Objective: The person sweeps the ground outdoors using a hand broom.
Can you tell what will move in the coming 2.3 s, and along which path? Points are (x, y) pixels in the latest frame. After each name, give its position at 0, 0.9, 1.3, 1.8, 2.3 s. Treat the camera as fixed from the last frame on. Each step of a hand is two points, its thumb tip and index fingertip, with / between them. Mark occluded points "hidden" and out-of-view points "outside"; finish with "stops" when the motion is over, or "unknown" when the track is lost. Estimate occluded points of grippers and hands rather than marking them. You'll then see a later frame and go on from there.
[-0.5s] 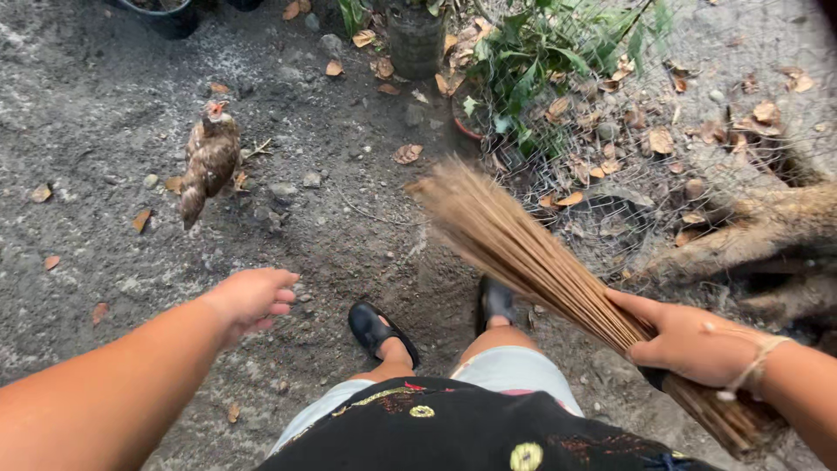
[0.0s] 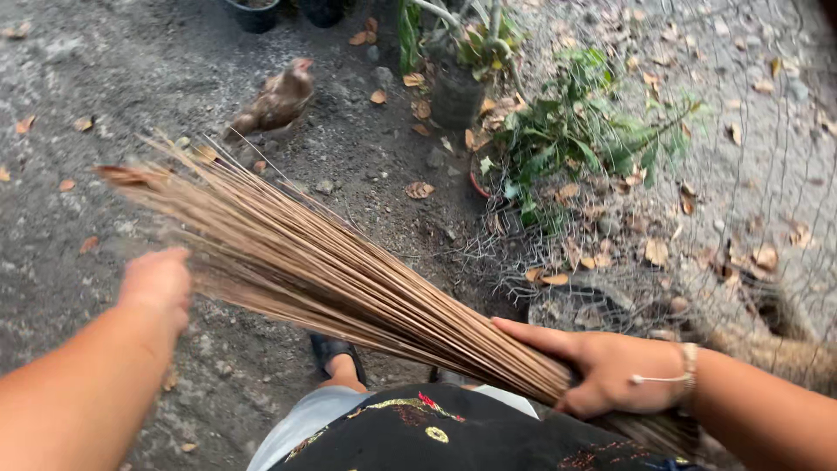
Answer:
brown stick hand broom: (405, 314) (373, 263) (395, 252) (380, 272) (401, 253)
curled dry orange-brown leaf: (124, 175) (77, 333) outside (91, 357) (194, 335)
left hand: (189, 250)/(186, 258) (42, 336)/(77, 334) outside (163, 324)/(174, 327) (412, 244)/(429, 265)
right hand: (563, 412)/(492, 318) (617, 251)/(531, 202) (523, 248)/(467, 212) (418, 296)/(419, 275) (410, 259)/(403, 278)

